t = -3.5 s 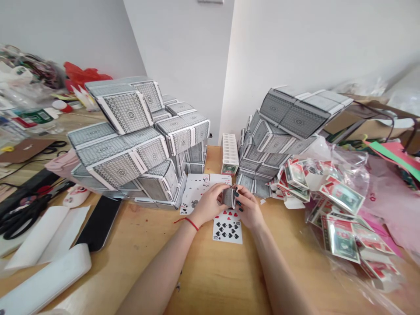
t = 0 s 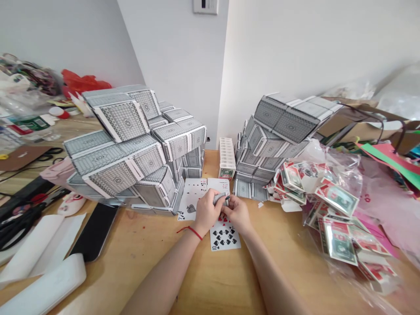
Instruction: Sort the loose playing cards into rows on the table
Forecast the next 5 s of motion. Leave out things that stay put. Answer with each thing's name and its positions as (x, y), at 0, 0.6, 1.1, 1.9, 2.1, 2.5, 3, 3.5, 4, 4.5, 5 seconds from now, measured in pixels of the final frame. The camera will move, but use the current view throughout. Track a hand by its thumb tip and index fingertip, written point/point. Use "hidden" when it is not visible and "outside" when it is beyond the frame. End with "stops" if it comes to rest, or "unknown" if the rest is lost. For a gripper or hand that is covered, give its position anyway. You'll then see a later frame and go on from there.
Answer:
left hand: (223, 198)/(219, 198) (221, 195)/(217, 196) (220, 194)/(217, 198) (216, 194)/(217, 198) (215, 192)/(217, 198) (215, 191)/(213, 202) (215, 192)/(215, 199) (223, 197)/(220, 205) (219, 196)/(218, 205) (219, 195)/(219, 205) (221, 196)/(218, 208)
right hand: (221, 207)/(225, 206) (222, 202)/(227, 204) (221, 202)/(224, 205) (221, 202)/(224, 204) (222, 202)/(224, 205) (221, 202)/(224, 206) (223, 200)/(226, 206) (229, 196)/(231, 211) (231, 194)/(228, 212) (231, 196)/(232, 210) (230, 196)/(234, 212)

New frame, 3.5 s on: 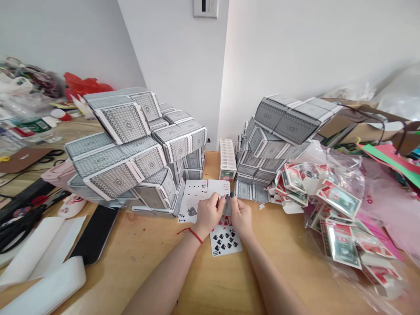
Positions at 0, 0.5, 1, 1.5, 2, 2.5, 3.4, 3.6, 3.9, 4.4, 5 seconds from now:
folded gray-backed playing cards: (226, 206) (225, 206) (225, 205) (227, 206) (225, 204) (248, 185) (252, 193) stops
ten of spades card: (226, 242) (226, 242) (226, 242) (226, 242) (226, 242) (226, 242) (226, 242) (226, 242) (227, 241) (228, 223) (222, 203)
left hand: (224, 199)/(220, 207) (219, 198)/(218, 207) (219, 196)/(220, 206) (222, 198)/(219, 210) (218, 196)/(216, 209) (215, 193)/(217, 208) (213, 191)/(215, 204) (222, 200)/(219, 210) (233, 252)/(234, 226) (224, 229)/(225, 219) (191, 219)/(201, 203)
right hand: (230, 198)/(232, 213) (231, 196)/(229, 214) (232, 198)/(233, 212) (231, 197)/(235, 214) (228, 199)/(231, 212) (248, 193)/(245, 197) (236, 198)/(237, 211) (234, 199)/(234, 213) (239, 196)/(237, 208) (234, 197)/(232, 209) (229, 200)/(235, 210)

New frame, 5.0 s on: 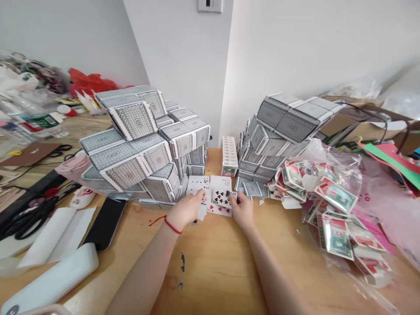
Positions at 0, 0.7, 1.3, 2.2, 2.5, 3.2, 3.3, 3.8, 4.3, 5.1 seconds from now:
ten of spades card: (223, 198) (222, 199) (222, 199) (228, 198) (230, 204) hidden hidden hidden hidden hidden
ace of spades card: (200, 207) (203, 204) (202, 204) (216, 192) (220, 198) (220, 198) (220, 198) (220, 197) (221, 197) (223, 195)
left hand: (194, 212)/(203, 198) (201, 205)/(203, 198) (202, 197)/(204, 197) (209, 188)/(210, 179) (216, 191)/(214, 186) (217, 193)/(210, 200) (216, 192)/(210, 199) (215, 195)/(211, 201) (216, 195)/(210, 202) (215, 192)/(216, 194)
right hand: (231, 194)/(235, 205) (232, 194)/(233, 202) (231, 194)/(231, 201) (234, 192)/(232, 198) (230, 193)/(230, 196) (228, 194)/(228, 201) (226, 196)/(226, 200) (227, 195)/(228, 202) (226, 196)/(224, 198) (229, 194)/(227, 197)

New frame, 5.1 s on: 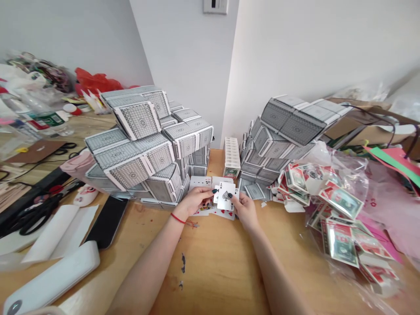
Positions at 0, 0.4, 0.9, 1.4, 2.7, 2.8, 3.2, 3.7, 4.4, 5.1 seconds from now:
left hand: (216, 193)/(218, 195) (219, 196)/(219, 199) (223, 196)/(219, 201) (222, 197)/(217, 202) (220, 190)/(217, 203) (221, 189)/(215, 204) (224, 198)/(216, 204) (225, 198)/(219, 208) (224, 198)/(219, 206) (219, 195)/(215, 199)
right hand: (231, 196)/(229, 198) (230, 197)/(230, 202) (229, 198)/(230, 205) (229, 198)/(232, 207) (228, 199)/(233, 210) (227, 199)/(233, 210) (233, 196)/(233, 203) (234, 195)/(233, 201) (234, 195)/(235, 202) (232, 196)/(227, 191)

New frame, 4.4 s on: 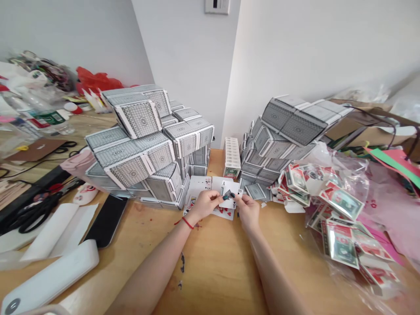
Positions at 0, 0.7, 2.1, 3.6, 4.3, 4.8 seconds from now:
right hand: (234, 195)/(234, 202) (232, 196)/(227, 191) (237, 196)/(234, 191) (235, 198)/(231, 194) (235, 198)/(231, 193) (238, 194)/(234, 192)

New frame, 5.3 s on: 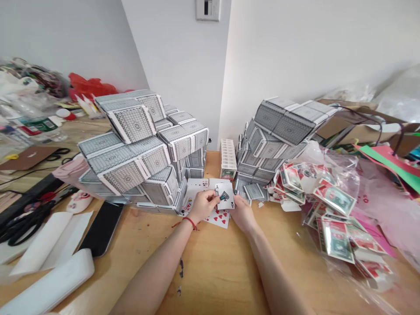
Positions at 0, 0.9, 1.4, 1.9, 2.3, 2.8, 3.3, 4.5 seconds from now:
left hand: (221, 198)/(215, 205) (218, 194)/(217, 199) (218, 195)/(220, 195) (216, 196)/(220, 186) stops

